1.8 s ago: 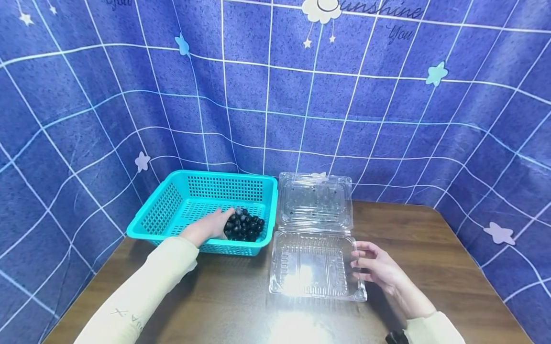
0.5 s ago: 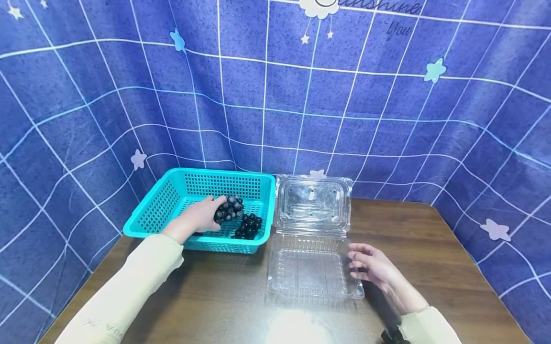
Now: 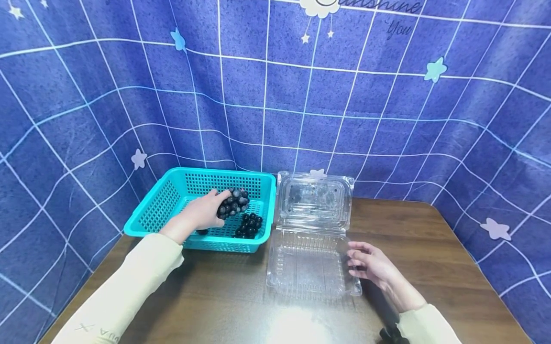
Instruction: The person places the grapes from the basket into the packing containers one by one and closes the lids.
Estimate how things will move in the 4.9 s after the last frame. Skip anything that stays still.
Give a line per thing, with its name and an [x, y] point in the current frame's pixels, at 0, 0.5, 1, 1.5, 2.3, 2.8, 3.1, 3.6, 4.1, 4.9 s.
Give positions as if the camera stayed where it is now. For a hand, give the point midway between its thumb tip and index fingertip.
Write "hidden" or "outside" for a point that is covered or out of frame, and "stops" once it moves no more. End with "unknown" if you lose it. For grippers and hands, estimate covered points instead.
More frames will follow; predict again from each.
large bunch of blue-black grapes: [229, 204] [236, 200] [250, 197] [267, 196] [297, 210] [310, 216] [316, 219] [320, 231] [319, 241] [316, 250]
left hand: [223, 208] [229, 205] [241, 202] [257, 205] [285, 217] [297, 223] [302, 227] [308, 238] [305, 246] [304, 253]

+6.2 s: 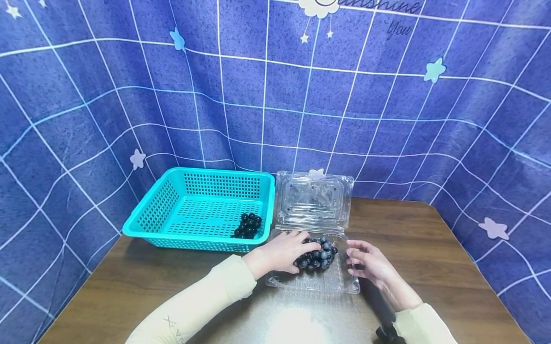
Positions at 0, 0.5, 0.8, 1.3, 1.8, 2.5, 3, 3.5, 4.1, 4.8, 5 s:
left hand: [305, 261] [302, 256] [301, 250] [296, 241] [286, 228] [267, 212] [259, 212] [256, 216] [255, 221] [252, 225] [250, 224]

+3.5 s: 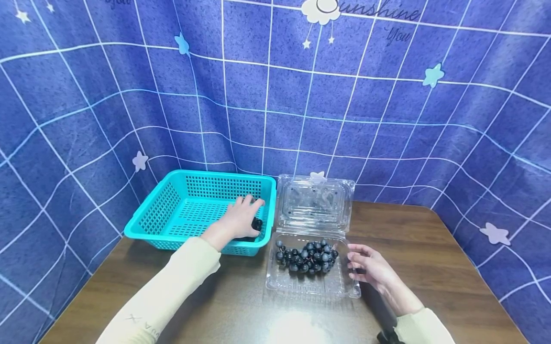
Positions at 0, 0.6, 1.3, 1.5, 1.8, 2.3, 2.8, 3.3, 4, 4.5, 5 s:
small bunch of black grapes: [256, 226] [256, 226] [256, 228] [256, 228] [255, 228] [255, 229] [254, 227] [253, 222] [254, 213] [256, 210] [263, 207]
left hand: [257, 217] [257, 223] [253, 227] [252, 226] [251, 226] [250, 225] [250, 222] [251, 221] [254, 217] [257, 214] [263, 211]

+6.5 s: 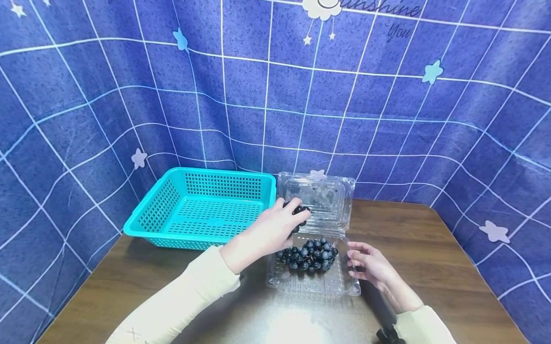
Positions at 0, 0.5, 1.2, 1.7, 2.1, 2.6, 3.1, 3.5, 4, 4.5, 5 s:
small bunch of black grapes: [297, 217] [303, 227] [303, 248] [303, 259] [301, 268] [302, 274] [301, 278] stops
left hand: [295, 229] [301, 238] [304, 255] [304, 265] [303, 271] [305, 274] [303, 278] [300, 284] [297, 282] [295, 268] [289, 264]

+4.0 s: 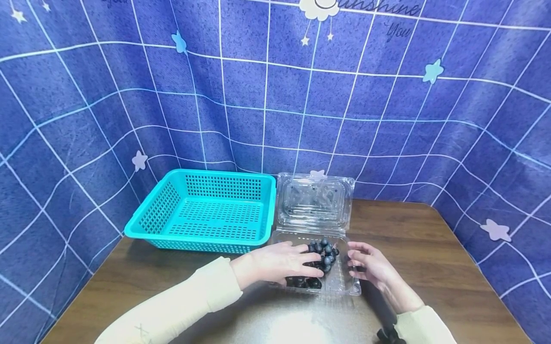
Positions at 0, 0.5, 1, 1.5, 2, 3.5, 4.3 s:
left hand: [297, 282] [295, 268] [289, 264] [283, 258] [277, 259] [262, 267] [264, 267]

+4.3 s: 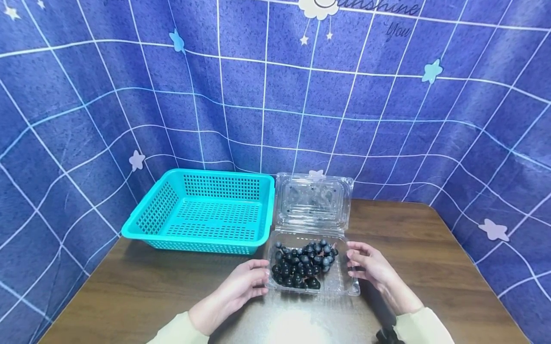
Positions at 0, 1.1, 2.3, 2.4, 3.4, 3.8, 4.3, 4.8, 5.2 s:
right hand: [342, 249] [345, 245] [351, 200] [351, 197] [346, 180] [345, 182] [347, 184] [350, 187] [351, 190]

